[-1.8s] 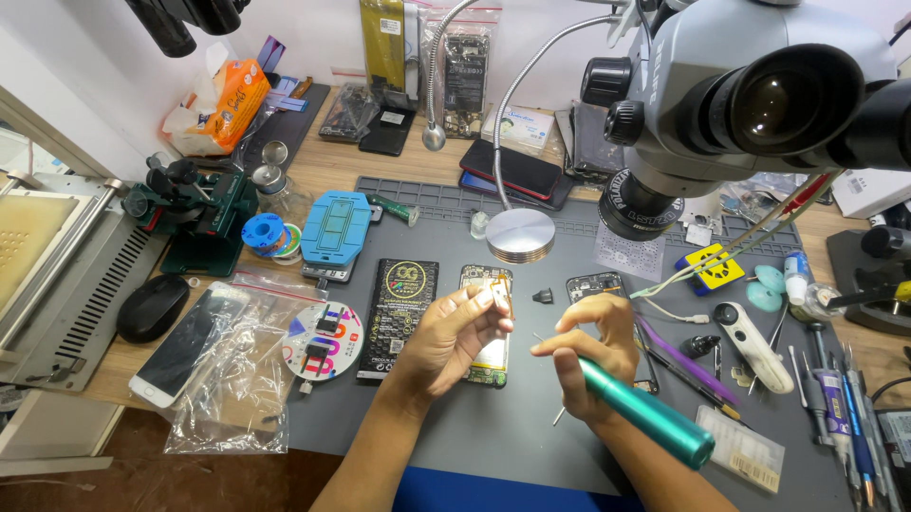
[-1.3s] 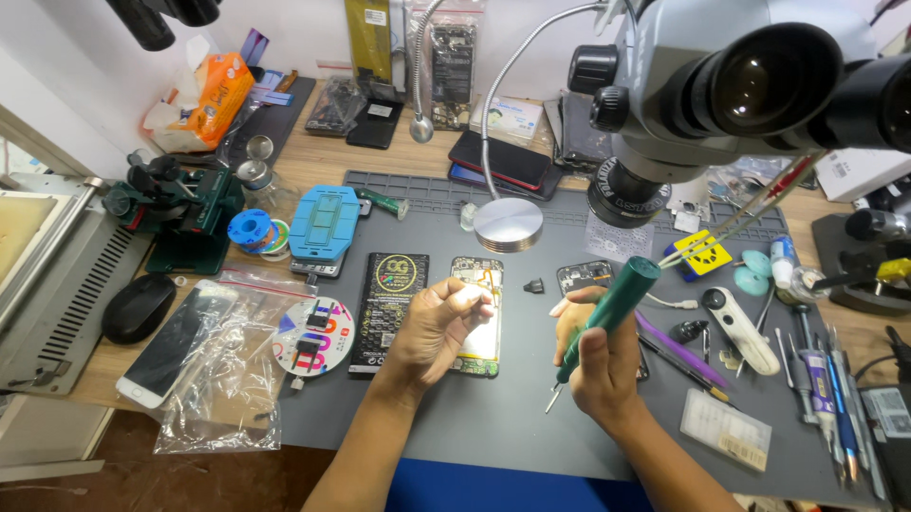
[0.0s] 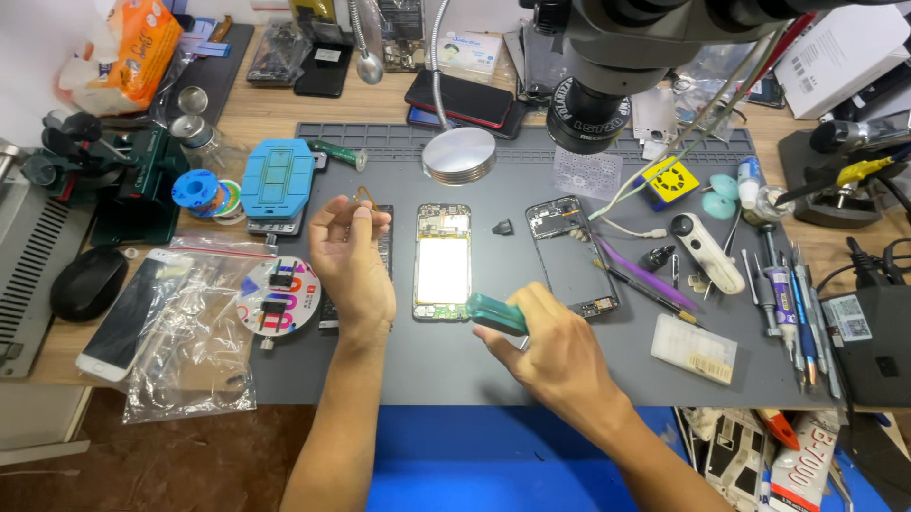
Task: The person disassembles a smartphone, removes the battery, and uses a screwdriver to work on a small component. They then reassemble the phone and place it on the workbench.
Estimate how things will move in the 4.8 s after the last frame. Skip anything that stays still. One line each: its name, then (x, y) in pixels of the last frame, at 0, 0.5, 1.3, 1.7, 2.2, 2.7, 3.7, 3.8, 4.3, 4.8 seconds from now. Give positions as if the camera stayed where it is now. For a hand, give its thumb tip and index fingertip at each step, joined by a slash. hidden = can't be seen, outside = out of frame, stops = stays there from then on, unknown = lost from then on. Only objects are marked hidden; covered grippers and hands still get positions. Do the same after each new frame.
green metallic flashlight: (500, 314) (572, 341) (521, 491) (521, 491) (521, 491) (521, 491) hidden hidden hidden hidden
opened smartphone with exposed battery: (443, 262) (443, 262) (438, 263) (463, 261) (462, 259) (476, 248) (502, 250) stops
left hand: (362, 213)/(344, 204) (359, 212)/(343, 204) (367, 209)/(343, 202) (368, 210)/(343, 200) (371, 213)/(348, 201) (374, 213)/(351, 202) (384, 216)/(362, 203) stops
right hand: (481, 331)/(518, 328) (571, 363)/(566, 324) (400, 298)/(450, 238) (448, 303)/(501, 245) (444, 313)/(496, 245) (493, 253)/(487, 232) (512, 248)/(486, 234) (512, 249)/(484, 235) stops

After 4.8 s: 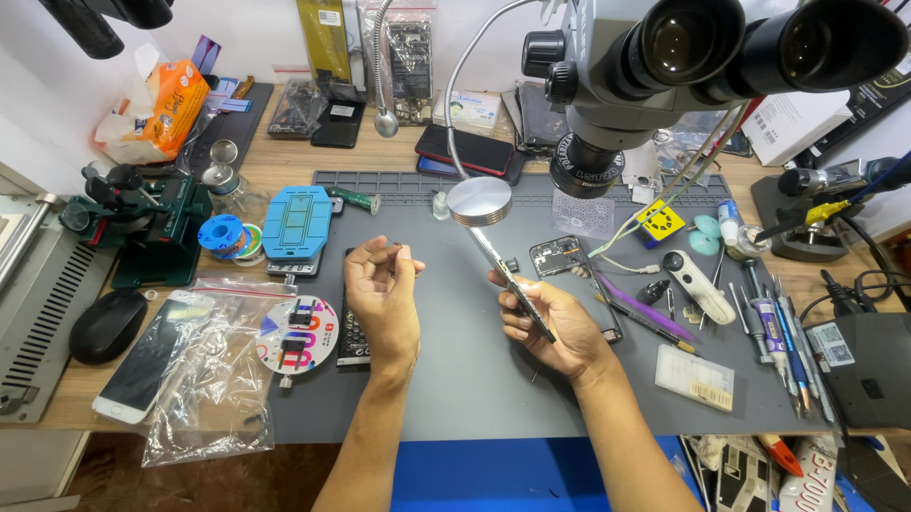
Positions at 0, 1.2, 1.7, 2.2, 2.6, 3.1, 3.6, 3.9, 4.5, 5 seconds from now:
small orange flex cable: (394, 249) (458, 254) (462, 256) (462, 260) (463, 259) (481, 277) (472, 271) (475, 274) (469, 268) (469, 264)
left hand: (404, 254)/(383, 242) (445, 265)/(446, 252) (447, 266)/(453, 249) (451, 266)/(459, 254) (455, 265)/(455, 251) (472, 278)/(469, 264) (464, 274)/(462, 262) (472, 277)/(469, 260) (464, 272)/(458, 259) (459, 268)/(460, 262)
right hand: (521, 287)/(491, 277) (513, 283)/(497, 266) (512, 283)/(496, 267) (518, 281)/(503, 263) (526, 277)/(515, 260) stops

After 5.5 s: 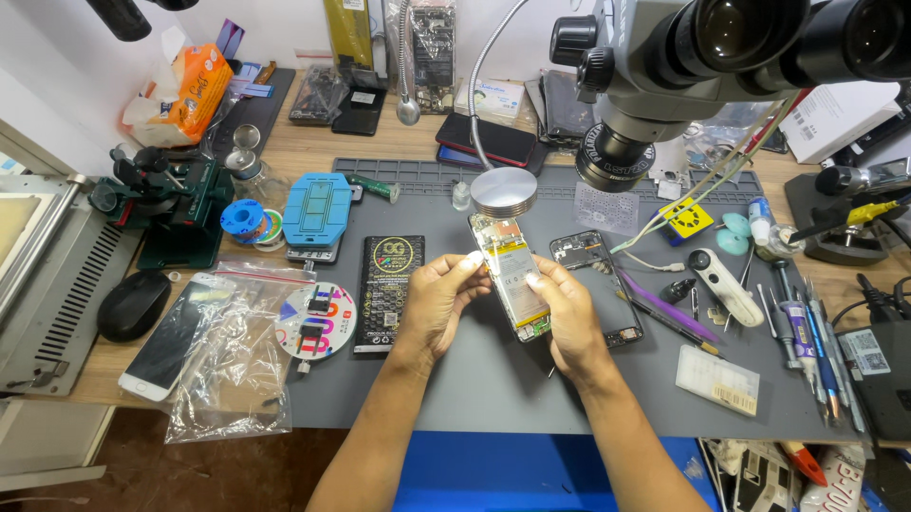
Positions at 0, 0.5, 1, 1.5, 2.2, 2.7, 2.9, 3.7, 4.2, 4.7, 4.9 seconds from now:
small orange flex cable: (490, 263) (496, 262) (500, 266) stops
left hand: (476, 260)/(480, 262) (483, 261)/(484, 265) (486, 262)/(487, 264) (488, 263)/(489, 264) (492, 264)/(489, 262) (492, 267)/(491, 265) stops
right hand: (531, 275)/(524, 255) (533, 274)/(528, 252) (538, 273)/(539, 248) stops

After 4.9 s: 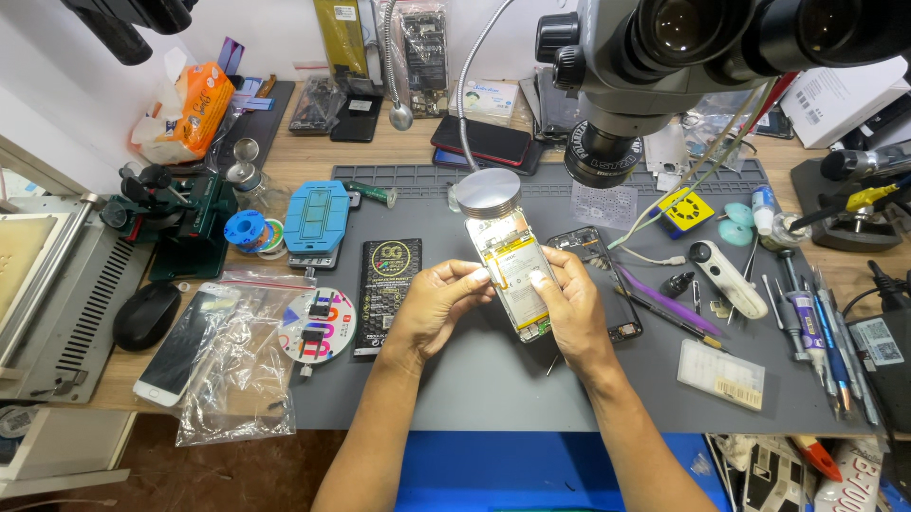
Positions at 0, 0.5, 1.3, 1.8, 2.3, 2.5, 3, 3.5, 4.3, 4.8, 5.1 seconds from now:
opened smartphone with exposed battery: (514, 274) (515, 275) (515, 277) (514, 277) (515, 277) (515, 278) (514, 277) (514, 277) (523, 267) (504, 295) (495, 303)
small orange flex cable: (497, 273) (498, 275) (498, 277) (498, 277) (496, 277) (496, 277) (494, 277) (494, 277) (480, 264) (461, 253) (459, 250)
left hand: (488, 273)/(486, 269) (489, 275)/(486, 272) (488, 276)/(485, 273) (487, 275)/(485, 271) (487, 274)/(485, 271) (487, 275)/(484, 272) (487, 274)/(484, 273) (487, 275)/(485, 272) (473, 264)/(476, 261) (451, 254)/(458, 255) (451, 254)/(456, 247)
right hand: (539, 275)/(537, 250) (538, 277)/(537, 251) (538, 278)/(535, 253) (537, 278)/(536, 253) (537, 280)/(536, 254) (537, 279)/(536, 254) (538, 279)/(537, 254) (537, 279)/(536, 254) (548, 275)/(551, 248) (523, 294)/(521, 271) (516, 302)/(513, 278)

